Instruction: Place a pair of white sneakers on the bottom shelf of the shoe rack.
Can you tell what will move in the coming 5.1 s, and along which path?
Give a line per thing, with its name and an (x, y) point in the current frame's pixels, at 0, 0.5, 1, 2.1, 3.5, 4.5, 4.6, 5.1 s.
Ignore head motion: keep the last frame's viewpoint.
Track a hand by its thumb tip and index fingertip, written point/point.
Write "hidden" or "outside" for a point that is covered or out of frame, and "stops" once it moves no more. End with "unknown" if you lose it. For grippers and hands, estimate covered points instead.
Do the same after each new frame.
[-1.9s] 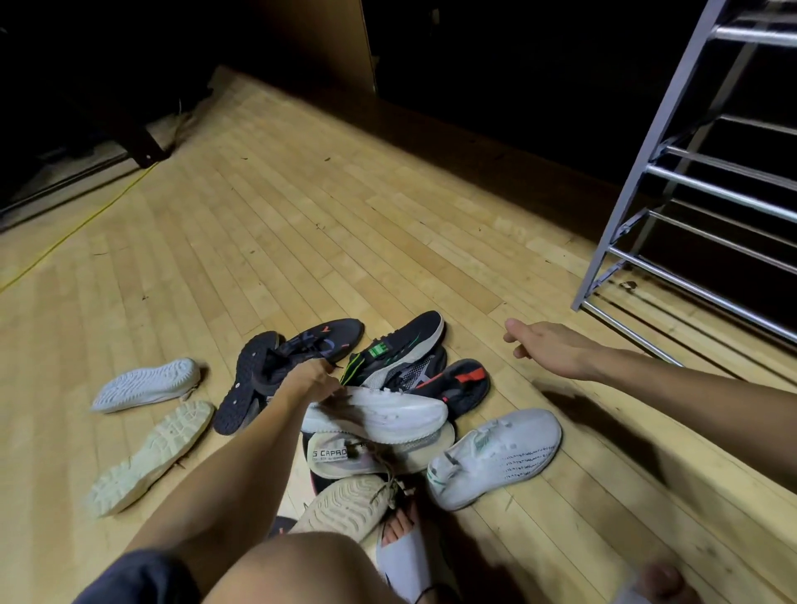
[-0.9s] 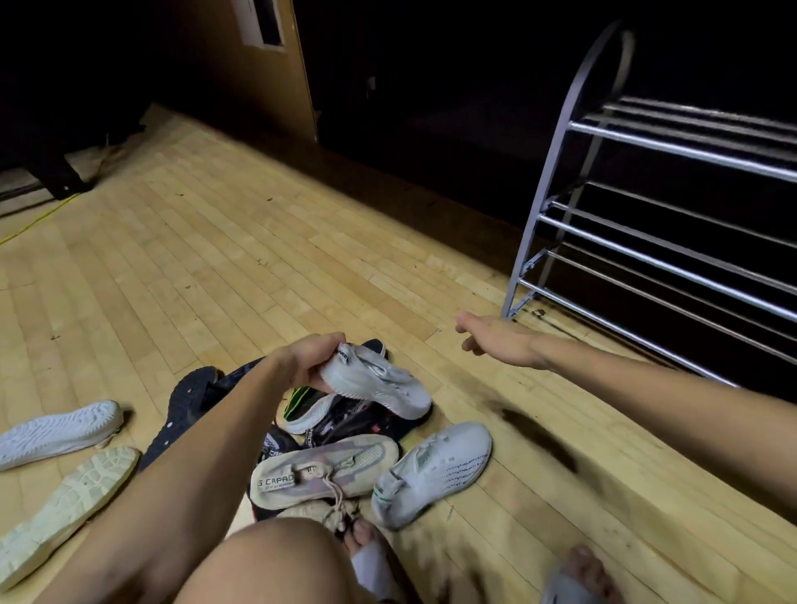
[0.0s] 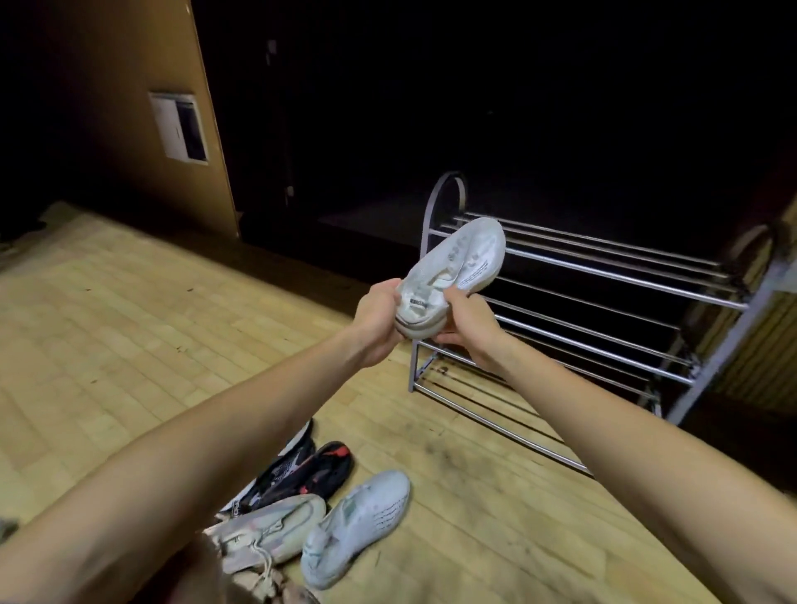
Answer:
white sneaker: (451, 275) (446, 372) (455, 395) (466, 404) (487, 397) stops
left hand: (408, 302)/(430, 295) (424, 392)/(432, 384) (437, 419)/(442, 404) (449, 413)/(461, 406) (474, 393)/(485, 397) (335, 372)/(346, 382) (317, 367)/(331, 377) (195, 397)/(221, 405)
right hand: (445, 291)/(437, 297) (455, 392)/(445, 386) (464, 414)/(457, 401) (477, 418)/(469, 411) (495, 410)/(492, 407) (417, 380)/(409, 397) (400, 376)/(392, 389) (296, 391)/(287, 403)

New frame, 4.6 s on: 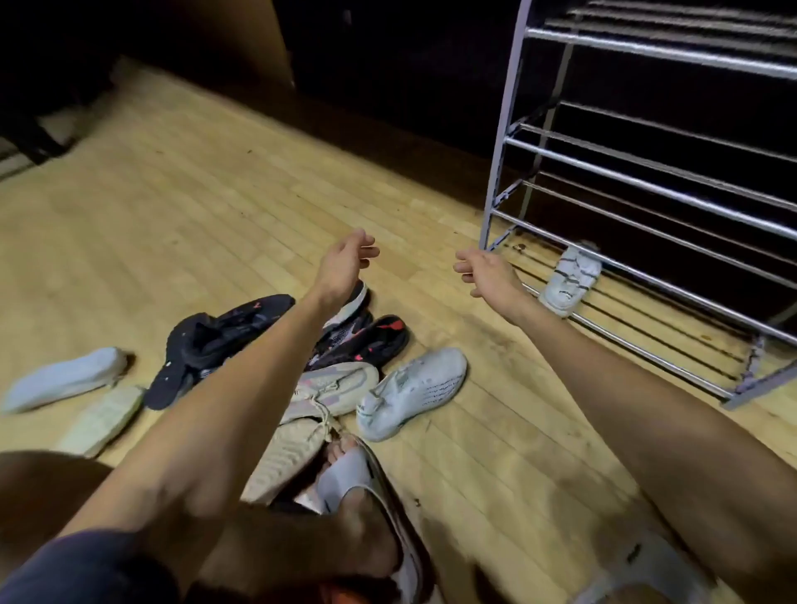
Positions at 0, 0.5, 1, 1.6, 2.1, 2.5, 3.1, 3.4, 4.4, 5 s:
white sneaker: (65, 380) (65, 380) (65, 380) (65, 380) (65, 380) (65, 380) (63, 383) (74, 385) (187, 255) (329, 178)
left hand: (358, 231)/(377, 244) (223, 258)/(256, 269) (198, 354)/(216, 368) (126, 329)/(148, 337) (25, 322)/(55, 335) (85, 348)/(101, 353) (114, 351)/(99, 352) (129, 353)/(129, 351) (116, 283)/(133, 273) (247, 202)/(270, 195)
right hand: (461, 247)/(450, 263) (329, 257)/(324, 270) (276, 294)/(282, 310) (221, 282)/(213, 296) (132, 273)/(131, 303) (142, 290)/(145, 314) (154, 297)/(156, 307) (168, 293)/(164, 306) (188, 250)/(204, 269) (334, 176)/(337, 176)

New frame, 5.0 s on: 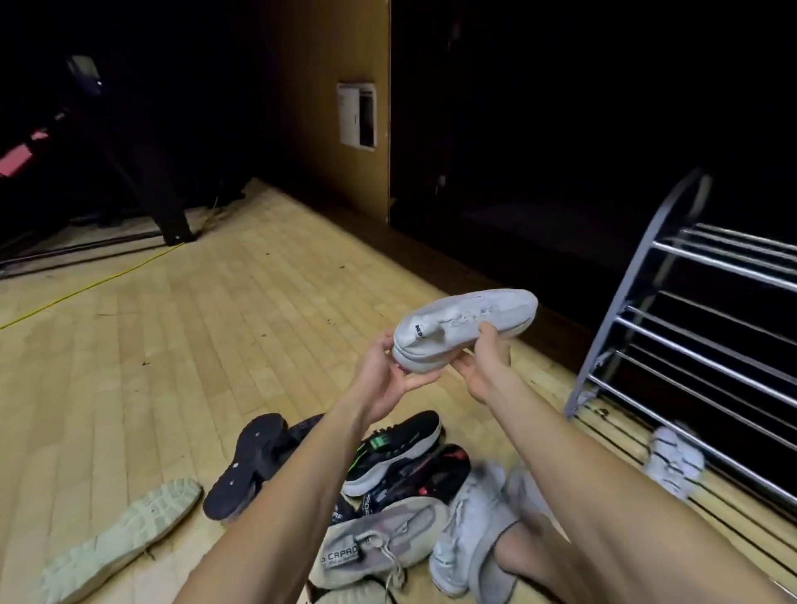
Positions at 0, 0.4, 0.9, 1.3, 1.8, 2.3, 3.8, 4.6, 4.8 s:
white sneaker: (463, 326) (579, 331) (621, 432) (622, 465) (608, 473) (601, 464) (621, 424) stops
left hand: (401, 340)/(421, 337) (526, 339)/(544, 356) (607, 449)/(612, 474) (607, 464)/(619, 487) (613, 496)/(596, 481) (595, 462)/(595, 469) (598, 414)/(619, 419) (595, 421)/(606, 430) (588, 414)/(600, 421)
right hand: (477, 329)/(473, 327) (603, 329)/(607, 317) (653, 428)/(647, 403) (648, 460)/(642, 445) (626, 478)/(610, 468) (627, 466)/(617, 462) (632, 439)/(624, 438) (641, 443)/(636, 440) (651, 442)/(640, 435)

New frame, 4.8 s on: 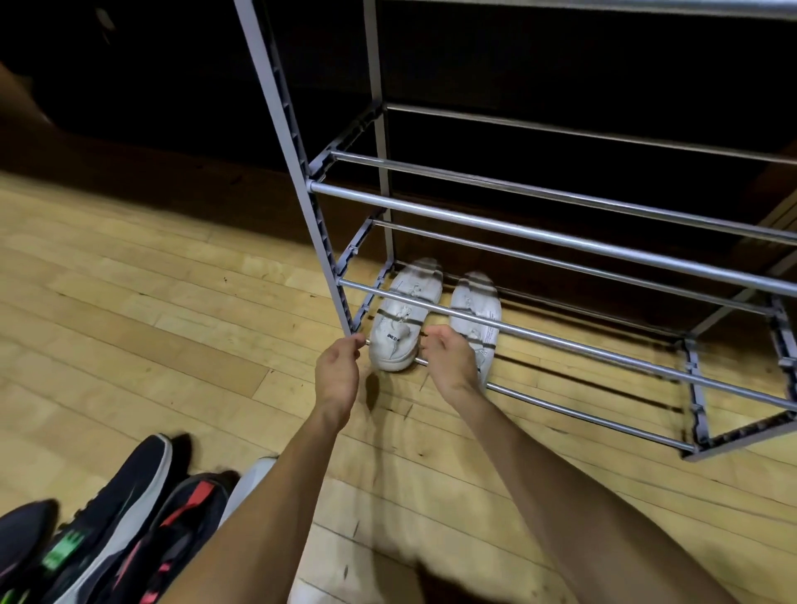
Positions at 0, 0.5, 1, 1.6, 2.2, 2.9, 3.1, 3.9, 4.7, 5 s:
white sneaker with green heel stripe: (249, 486) (249, 486) (249, 486) (249, 486) (249, 486) (276, 550) (294, 539) (422, 497) (542, 445) (592, 403)
left hand: (351, 340)/(370, 338) (224, 370)/(255, 370) outside/(41, 550) outside outside outside outside (369, 583)/(375, 528) (554, 480)/(583, 493) (605, 423)/(634, 438)
right hand: (433, 334)/(422, 329) (360, 353)/(337, 385) (298, 413)/(272, 460) (312, 513)/(316, 503) (305, 566)/(318, 567) (282, 587)/(293, 602) (295, 581)/(307, 581) outside (583, 514)/(584, 492) (638, 459)/(636, 445)

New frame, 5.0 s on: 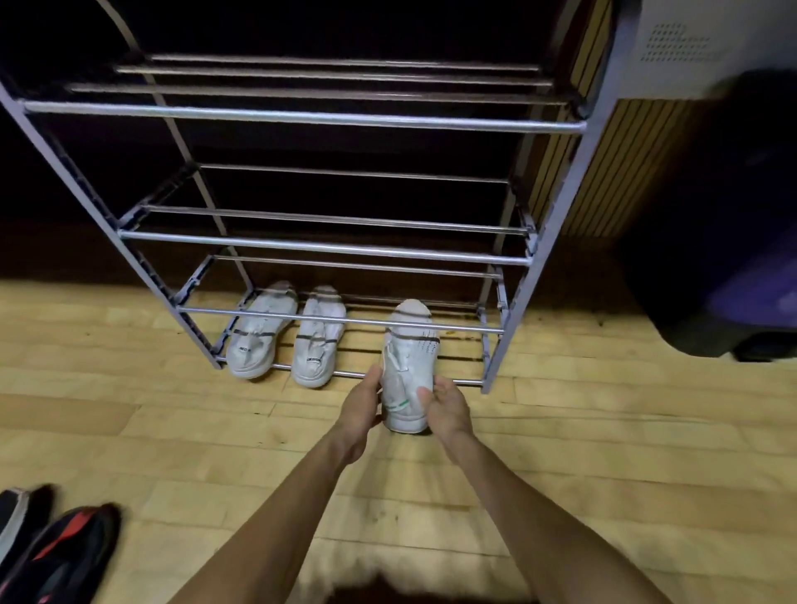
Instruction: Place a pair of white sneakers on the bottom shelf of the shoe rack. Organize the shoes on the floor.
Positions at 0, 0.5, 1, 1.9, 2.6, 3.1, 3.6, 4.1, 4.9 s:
white sneaker with green heel stripe: (410, 366) (432, 344) (449, 340) (450, 338) (450, 338) hidden hidden hidden hidden
left hand: (379, 368)/(404, 375) (417, 349)/(437, 358) (440, 347)/(453, 361) (276, 357)/(297, 357) outside outside outside outside outside
right hand: (419, 391)/(423, 384) (444, 363)/(447, 361) (458, 367)/(454, 361) (362, 350)/(346, 355) (8, 453)/outside outside outside outside outside

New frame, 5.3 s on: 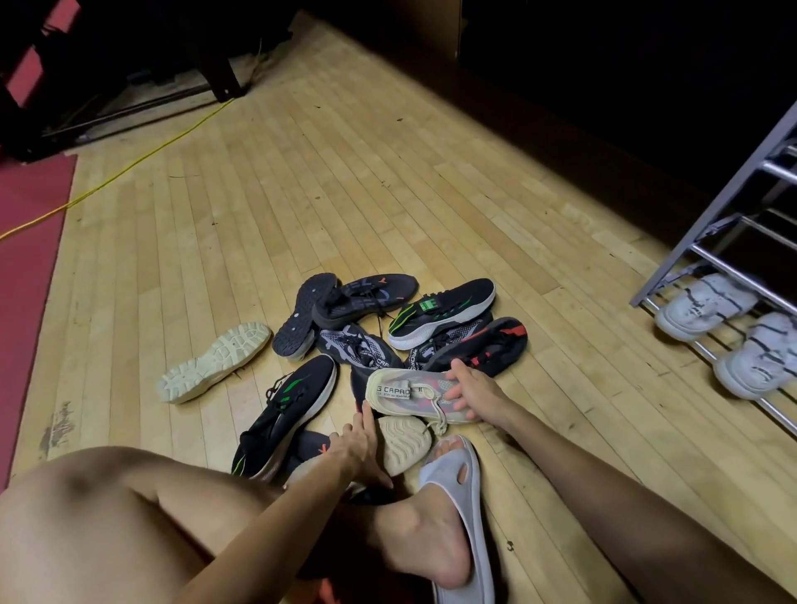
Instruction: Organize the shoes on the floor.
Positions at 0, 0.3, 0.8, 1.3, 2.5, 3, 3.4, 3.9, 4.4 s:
beige knit sneaker with ribbed sole: (371, 452) (363, 438) (338, 365) (343, 405) stops
cream and pink sneaker with lettered tongue: (425, 395) (426, 396) (436, 383) stops
left hand: (392, 488)/(361, 401) (376, 452)/(366, 398) (319, 331)/(356, 343) (306, 312)/(306, 327) (274, 295)/(290, 299) (251, 436)/(263, 443) (252, 502)/(247, 501) (261, 536)/(252, 508) (274, 582)/(270, 501)
right hand: (455, 360)/(444, 377) (445, 359)/(432, 378) (439, 354)/(425, 372) (439, 332)/(427, 344) (433, 234)/(406, 264) (389, 315)/(375, 345) (339, 381)/(331, 406) (304, 394)/(306, 420) (315, 388)/(308, 413)

